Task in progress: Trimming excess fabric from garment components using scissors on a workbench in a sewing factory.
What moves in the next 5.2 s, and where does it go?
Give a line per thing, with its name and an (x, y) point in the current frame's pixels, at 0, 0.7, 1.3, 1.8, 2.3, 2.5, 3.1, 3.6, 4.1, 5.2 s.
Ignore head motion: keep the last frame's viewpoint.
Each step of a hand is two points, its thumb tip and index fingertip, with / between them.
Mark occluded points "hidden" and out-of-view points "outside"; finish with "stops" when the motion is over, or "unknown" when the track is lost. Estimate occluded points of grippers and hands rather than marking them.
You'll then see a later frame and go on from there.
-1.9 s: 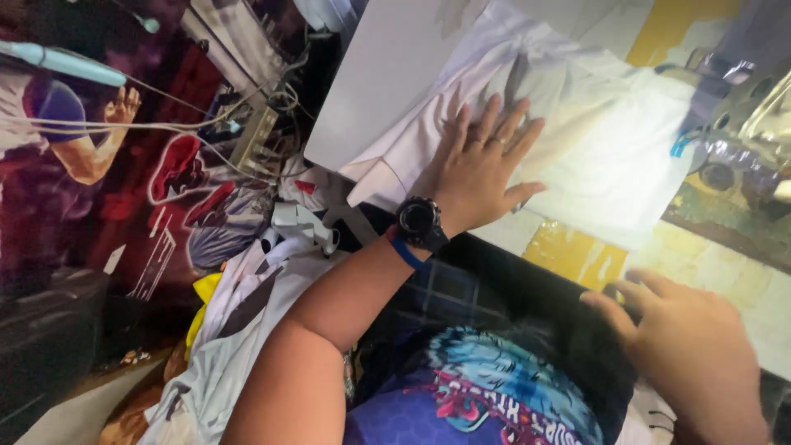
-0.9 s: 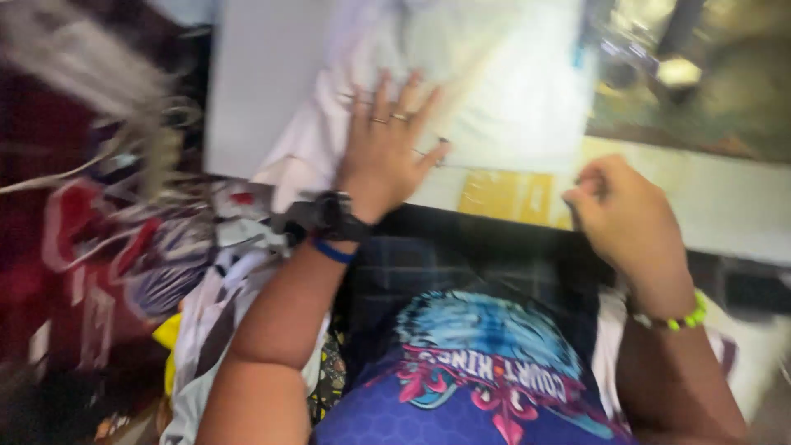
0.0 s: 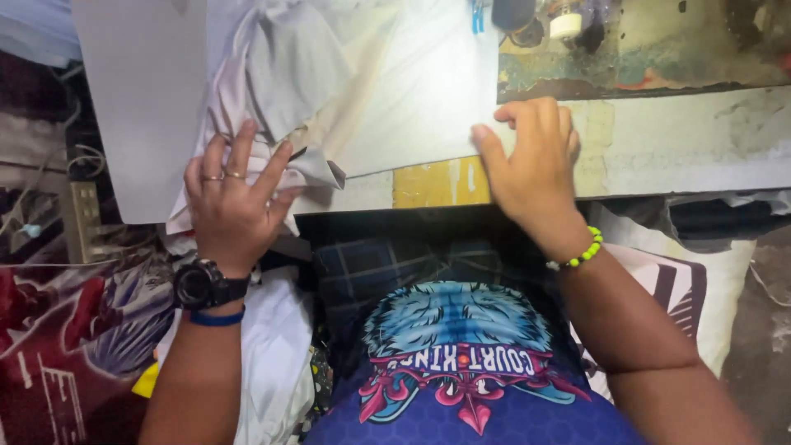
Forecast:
white and pale pink garment piece: (346, 99) (356, 84) (365, 86) (367, 85) (334, 79) (334, 79) (350, 86) (345, 54) (322, 28) (366, 98)
right hand: (478, 134)/(492, 126) (489, 134)/(500, 137) (476, 157)/(489, 119) (462, 198)/(467, 137) (505, 106)/(507, 120) (511, 103)/(511, 118) (415, 197)/(438, 141) (403, 225)/(432, 165) (413, 177)/(439, 124) (445, 226)/(451, 183)

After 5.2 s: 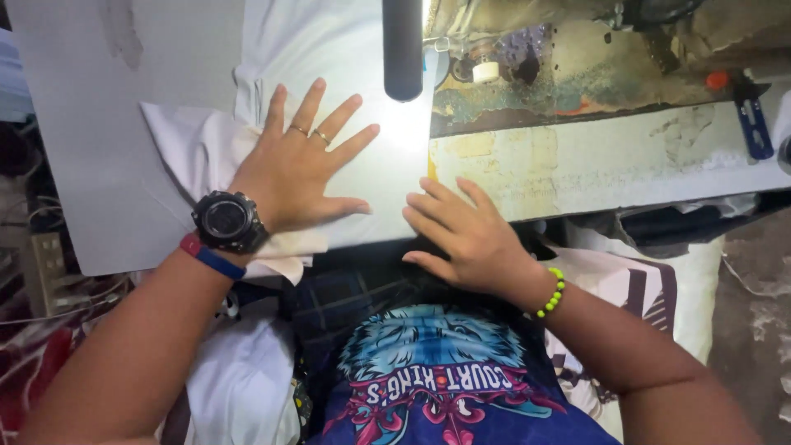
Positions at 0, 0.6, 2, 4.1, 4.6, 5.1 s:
white and pale pink garment piece: (315, 142) (353, 134) (320, 112) (217, 38) (162, 131) (151, 150)
large black tailor's scissors: (786, 153) (786, 153) (786, 153) (786, 153) (641, 211) (501, 267)
left hand: (372, 211)/(378, 127) (435, 129)/(373, 63) (422, 154)/(395, 77) outside (495, 213)/(470, 136) (257, 95)/(209, 50)
right hand: (407, 257)/(408, 215) (474, 124)/(462, 105) (444, 179)/(443, 152) outside (755, 313)/(771, 321) (525, 329)/(518, 325)

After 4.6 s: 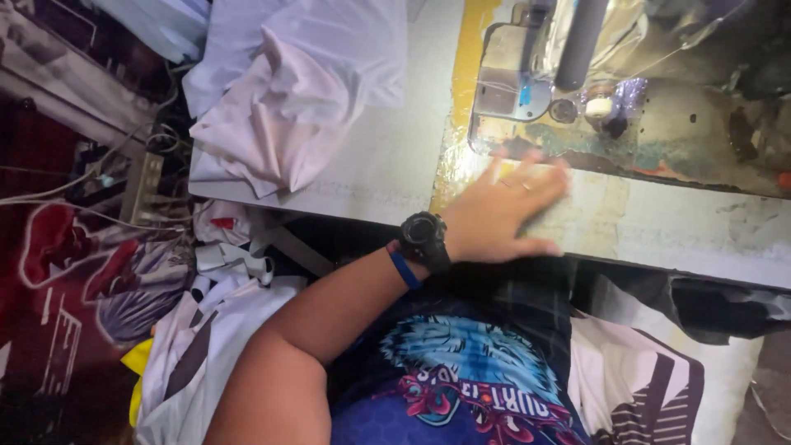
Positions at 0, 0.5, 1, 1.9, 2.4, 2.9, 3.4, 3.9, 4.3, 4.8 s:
white and pale pink garment piece: (303, 87) (288, 98) (281, 74) (329, 110) (334, 118) (341, 130) (302, 120) stops
large black tailor's scissors: (700, 270) (549, 289) (446, 172) (554, 260) (558, 258) (529, 263) (490, 255) (497, 199) (530, 225) (539, 250)
left hand: (558, 234)/(551, 163) (377, 84)/(353, 39) (392, 91)/(364, 41) (489, 186)/(491, 127) (478, 111)/(484, 83) (453, 166)/(451, 114) (405, 122)/(402, 75) (426, 147)/(427, 93) (465, 136)/(459, 78) (464, 124)/(451, 62)
right hand: (782, 427)/outside (556, 354)/(547, 351) (430, 211)/(444, 237) (541, 315)/(538, 327) (542, 311)/(546, 326) (510, 301)/(530, 323) (488, 302)/(516, 323) (471, 247)/(491, 280) (502, 272)/(516, 303) (517, 303)/(526, 324)

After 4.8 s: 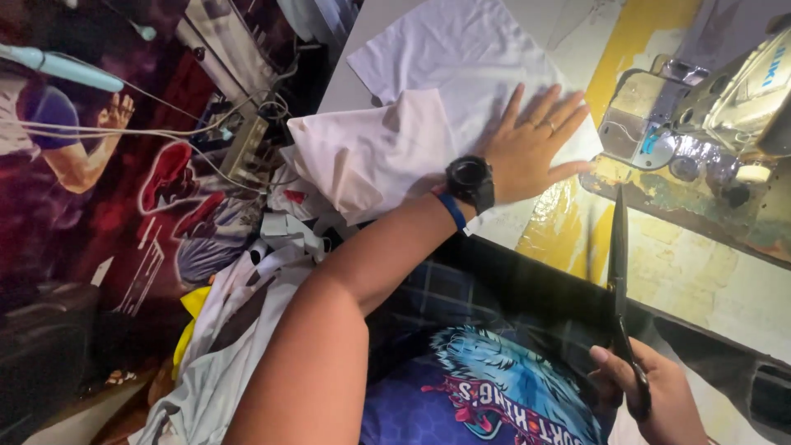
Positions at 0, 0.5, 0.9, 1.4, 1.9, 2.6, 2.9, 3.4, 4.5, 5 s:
white and pale pink garment piece: (445, 124) (451, 129) (448, 130) (432, 148) (428, 148) (430, 136) (432, 133) (439, 128) (451, 108) (447, 105)
large black tailor's scissors: (619, 303) (566, 319) (557, 320) (528, 306) (504, 279) (504, 234) (515, 212) (528, 181) (560, 128) (568, 110)
left hand: (589, 164)/(587, 104) (526, 174)/(528, 122) (524, 172)/(532, 121) (500, 197)/(507, 135) (503, 201)/(507, 132) (500, 202)/(505, 132) (498, 201)/(505, 132) (497, 202)/(505, 132) (494, 204)/(504, 133) (495, 209)/(505, 137)
right hand: (592, 350)/(596, 374) (552, 372)/(571, 396) (539, 370)/(547, 393) (514, 360)/(518, 380) (482, 324)/(476, 338) (477, 267)/(485, 301) (488, 250)/(487, 288) (506, 219)/(508, 254) (561, 175)/(569, 199) (565, 154)/(582, 185)

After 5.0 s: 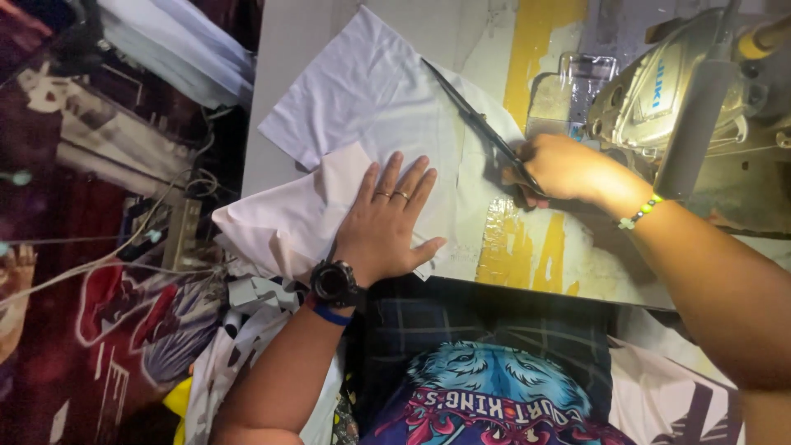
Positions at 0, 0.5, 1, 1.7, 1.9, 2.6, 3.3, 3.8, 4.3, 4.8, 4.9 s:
white and pale pink garment piece: (365, 155) (370, 175) (364, 182) (357, 195) (357, 195) (353, 196) (362, 201) (365, 209) (370, 193) (379, 180) (373, 180)
large black tailor's scissors: (486, 130) (552, 263) (544, 342) (517, 316) (513, 305) (515, 259) (539, 225) (548, 209) (581, 266) (559, 345) (559, 342)
left hand: (442, 245)/(432, 172) (403, 223)/(396, 147) (481, 209)/(480, 157) (488, 220)/(472, 153) (488, 221)/(473, 153) (488, 220)/(473, 152) (486, 224)/(460, 150) (487, 233)/(451, 156) (457, 226)/(427, 150) (495, 247)/(482, 166) (493, 247)/(477, 164)
right hand: (494, 175)/(519, 199) (547, 301)/(564, 329) (550, 407)/(563, 430) (509, 366)/(514, 380) (504, 360)/(509, 379) (507, 316)/(521, 340) (563, 279)/(586, 296) (582, 253)/(615, 262) (588, 316)/(611, 332) (560, 405)/(567, 424) (564, 401)/(566, 418)

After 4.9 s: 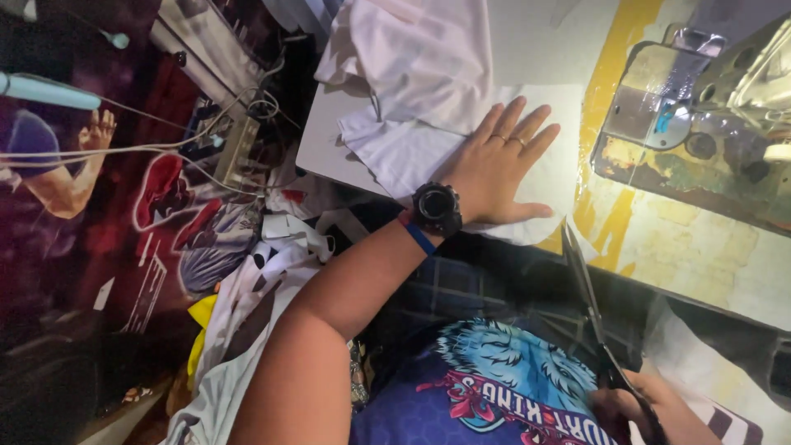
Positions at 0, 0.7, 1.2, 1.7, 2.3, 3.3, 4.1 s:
white and pale pink garment piece: (445, 124) (448, 129) (440, 125) (438, 124) (436, 120) (443, 108) (442, 110)
large black tailor's scissors: (597, 328) (591, 330) (589, 328) (575, 304) (566, 279) (581, 240) (625, 188)
right hand: (592, 385)/(589, 403) (583, 393)/(588, 411) (582, 399)/(592, 427) (563, 364)/(567, 381) (547, 338)/(553, 351) (568, 290)/(582, 314) (647, 240)/(680, 255)

